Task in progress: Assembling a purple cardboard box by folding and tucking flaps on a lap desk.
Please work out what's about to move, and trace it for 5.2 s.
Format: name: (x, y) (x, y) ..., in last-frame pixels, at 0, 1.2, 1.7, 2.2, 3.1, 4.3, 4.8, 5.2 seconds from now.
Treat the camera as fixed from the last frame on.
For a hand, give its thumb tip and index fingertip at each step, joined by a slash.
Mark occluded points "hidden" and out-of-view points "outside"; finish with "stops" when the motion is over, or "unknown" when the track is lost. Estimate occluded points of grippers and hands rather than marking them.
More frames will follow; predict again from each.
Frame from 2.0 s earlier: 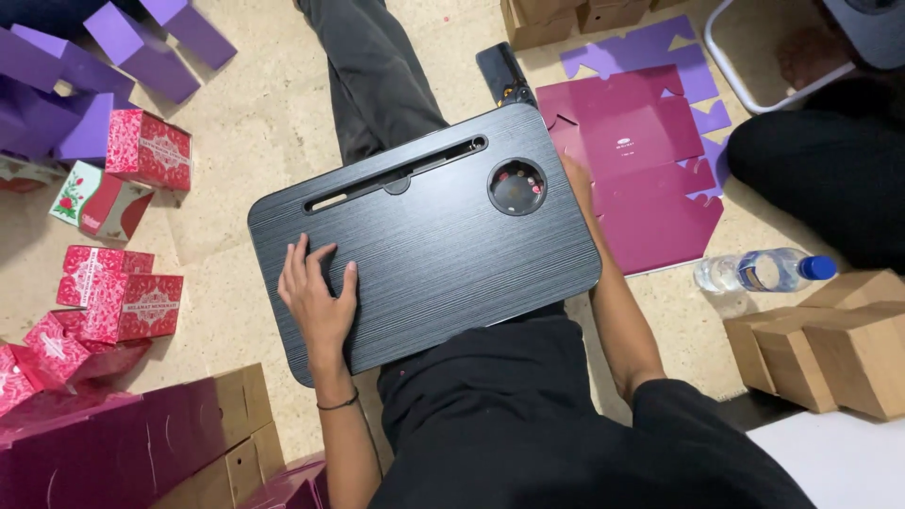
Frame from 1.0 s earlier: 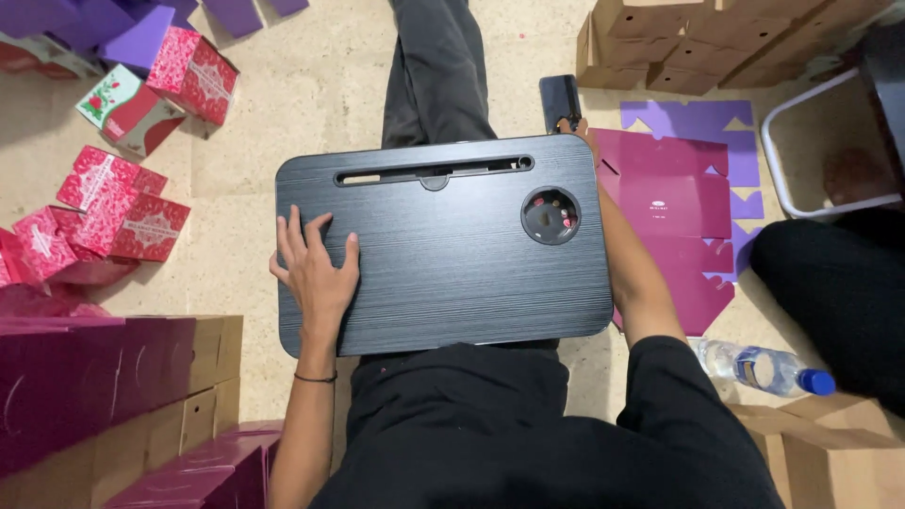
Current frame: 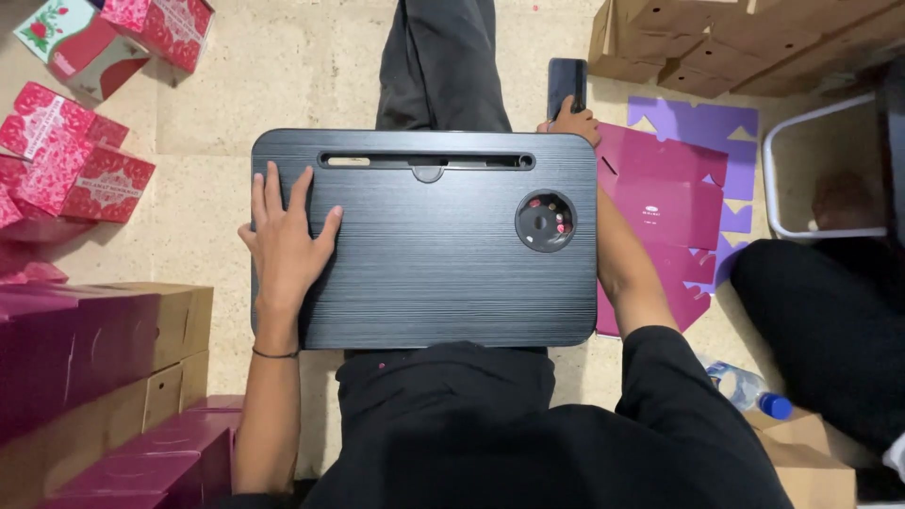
left hand: (339, 210)/(309, 176) (334, 208)/(307, 174) (341, 224)/(311, 183) (340, 231)/(311, 188) (343, 221)/(319, 180) (349, 202)/(330, 165) (350, 213)/(330, 168) (355, 245)/(341, 196)
right hand: (542, 124)/(571, 97) (541, 119)/(570, 93) (597, 248)/(602, 221) (582, 242)/(595, 225) (534, 134)/(555, 103) (541, 105)/(559, 81) (584, 195)/(604, 175) (604, 255)/(602, 230)

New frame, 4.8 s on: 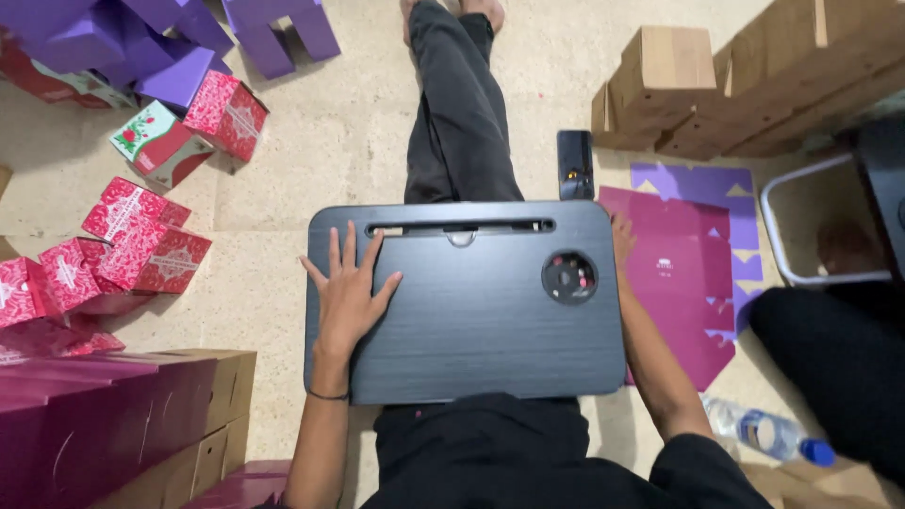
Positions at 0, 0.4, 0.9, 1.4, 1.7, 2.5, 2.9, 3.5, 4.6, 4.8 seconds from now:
magenta cardboard box blank: (667, 280) (667, 280) (667, 280) (667, 280) (652, 282) (714, 265) (489, 268) (464, 290) (554, 286) (550, 284)
left hand: (401, 273)/(383, 234) (405, 302)/(391, 258) (405, 310)/(391, 269) (406, 309)/(391, 269) (404, 312)/(390, 272) (470, 407)/(481, 361) (389, 338)/(388, 326) (336, 337)/(328, 308) (435, 359)/(419, 297) (393, 316)/(411, 291)
right hand: (603, 248)/(620, 229) (628, 304)/(624, 280) (625, 308)/(627, 289) (616, 308)/(614, 297) (614, 307)/(608, 301) (754, 382)/(745, 350) (530, 347)/(532, 350) (484, 366)/(484, 331) (422, 409)/(421, 336) (425, 389)/(423, 330)

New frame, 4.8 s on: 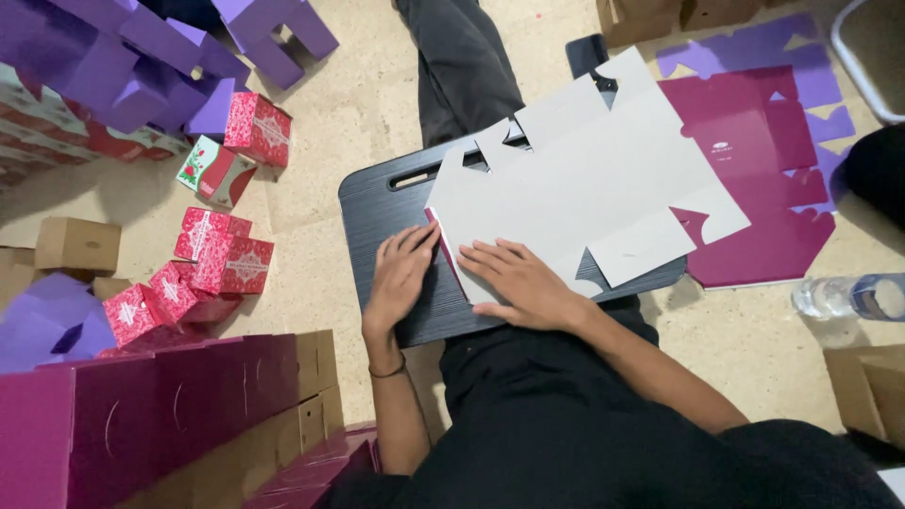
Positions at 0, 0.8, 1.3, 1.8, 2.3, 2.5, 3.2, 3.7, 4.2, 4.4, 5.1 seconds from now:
magenta cardboard box blank: (577, 187) (573, 186) (568, 191) (568, 192) (565, 197) (568, 196) (564, 195) stops
left hand: (427, 253)/(441, 229) (471, 277)/(430, 206) (457, 236)/(415, 178) (441, 221)/(399, 137) (439, 206)/(423, 152) stops
right hand: (471, 313)/(458, 259) (460, 294)/(456, 228) (448, 292)/(460, 222) (447, 289)/(458, 227) (443, 263)/(459, 212) (429, 233)/(445, 180) (438, 252)/(445, 175) (459, 274)/(448, 195) (467, 291)/(450, 212) (464, 289)/(454, 211) (455, 313)/(449, 220)

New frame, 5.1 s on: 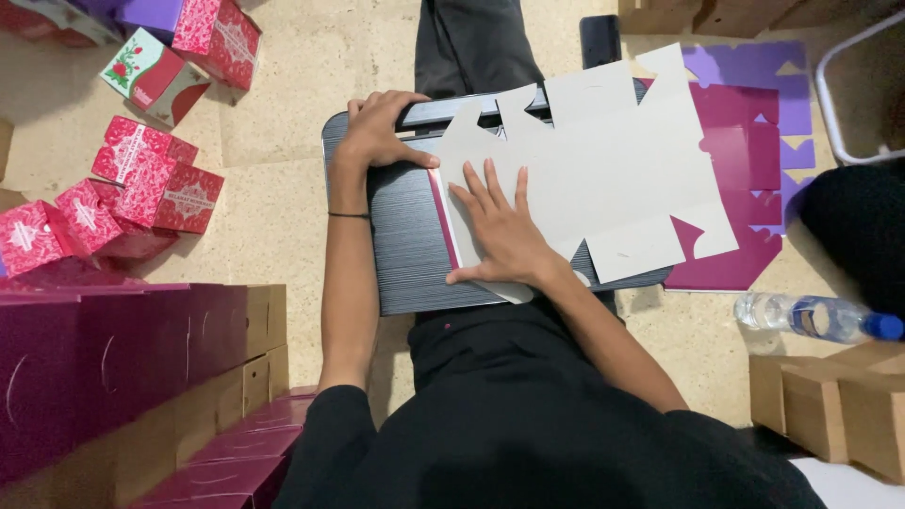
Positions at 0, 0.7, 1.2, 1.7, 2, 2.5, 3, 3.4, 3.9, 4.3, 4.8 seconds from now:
magenta cardboard box blank: (580, 177) (545, 177) (506, 186) (493, 183) (485, 188) (478, 190) (479, 187) (475, 184) (504, 196) (495, 182) (461, 197)
left hand: (439, 168)/(427, 102) (407, 150)/(387, 85) (489, 249)/(476, 201) (510, 249)/(490, 201) (511, 251)/(491, 201) (511, 251)/(491, 201) (509, 249)/(491, 199) (510, 251)/(489, 200) (473, 248)/(480, 208) (503, 262)/(510, 214) (514, 301)/(497, 259)
right hand: (443, 284)/(452, 183) (652, 218)/(696, 193) (612, 220)/(626, 213) (593, 231)/(639, 169) (501, 259)/(520, 196) (485, 177)/(516, 113) (494, 125)/(536, 70) (510, 207)/(556, 165) (633, 189)/(615, 210) (631, 200)/(546, 179) (475, 240)/(482, 188)

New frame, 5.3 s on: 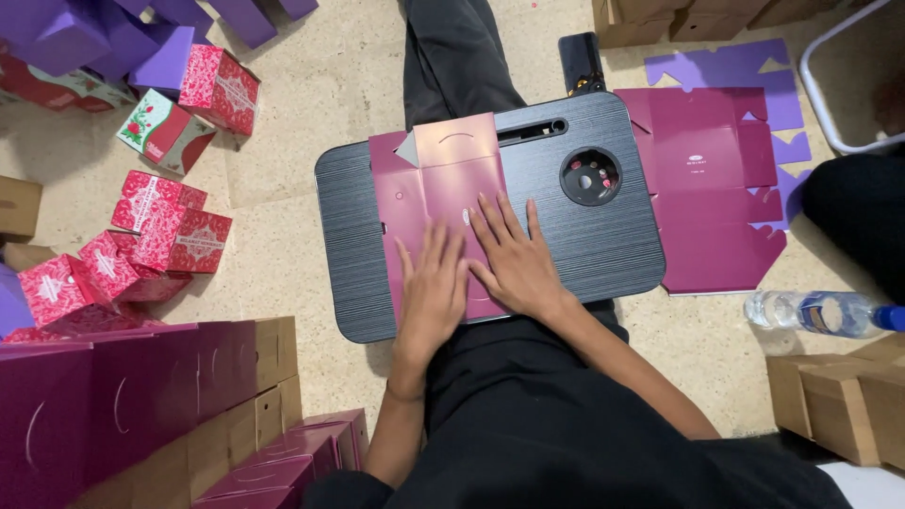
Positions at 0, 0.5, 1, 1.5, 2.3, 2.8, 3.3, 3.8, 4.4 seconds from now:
magenta cardboard box blank: (445, 219) (445, 217) (447, 220) (448, 219) (445, 216) (449, 215) (479, 217) (497, 214) (485, 217)
left hand: (467, 261)/(464, 230) (465, 249)/(452, 211) (465, 254)/(447, 210) (465, 252)/(449, 214) (455, 259)/(430, 223) (430, 279)/(374, 243) (526, 302)/(531, 227) (560, 290)/(543, 234) (396, 268)/(334, 247)
right hand: (465, 264)/(467, 213) (453, 221)/(469, 172) (426, 110)/(447, 69) (420, 187)/(426, 134) (464, 274)/(466, 223) (475, 266)/(470, 227) (590, 223)/(525, 211) (622, 217)/(663, 169) (495, 249)/(507, 203)

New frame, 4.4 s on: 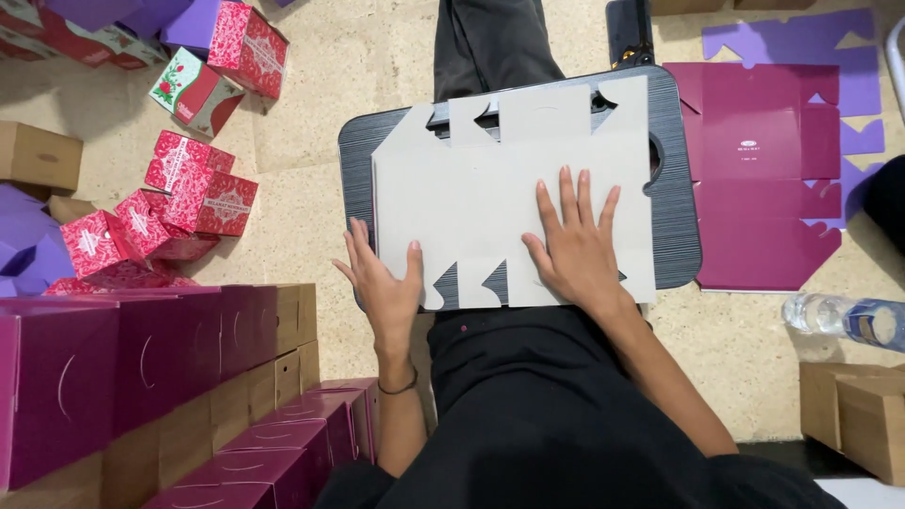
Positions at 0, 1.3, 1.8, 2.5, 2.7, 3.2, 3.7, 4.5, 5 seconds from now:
magenta cardboard box blank: (512, 198) (525, 196) (488, 200) (530, 197) (532, 197) (534, 193) (542, 186) (546, 196) (551, 197)
left hand: (417, 246)/(355, 220) (448, 258)/(442, 185) (394, 232)/(344, 182) (534, 278)/(516, 198) (541, 280)/(507, 203) (520, 202)/(504, 144) (523, 136)/(500, 78) (530, 242)/(472, 201) (528, 217)/(476, 198)
right hand: (520, 233)/(536, 184) (496, 271)/(480, 233) (485, 280)/(471, 245) (526, 231)/(528, 181) (517, 236)/(526, 185) (519, 235)/(524, 187) (523, 230)/(536, 176) (537, 241)/(541, 192) (536, 234)/(544, 199)

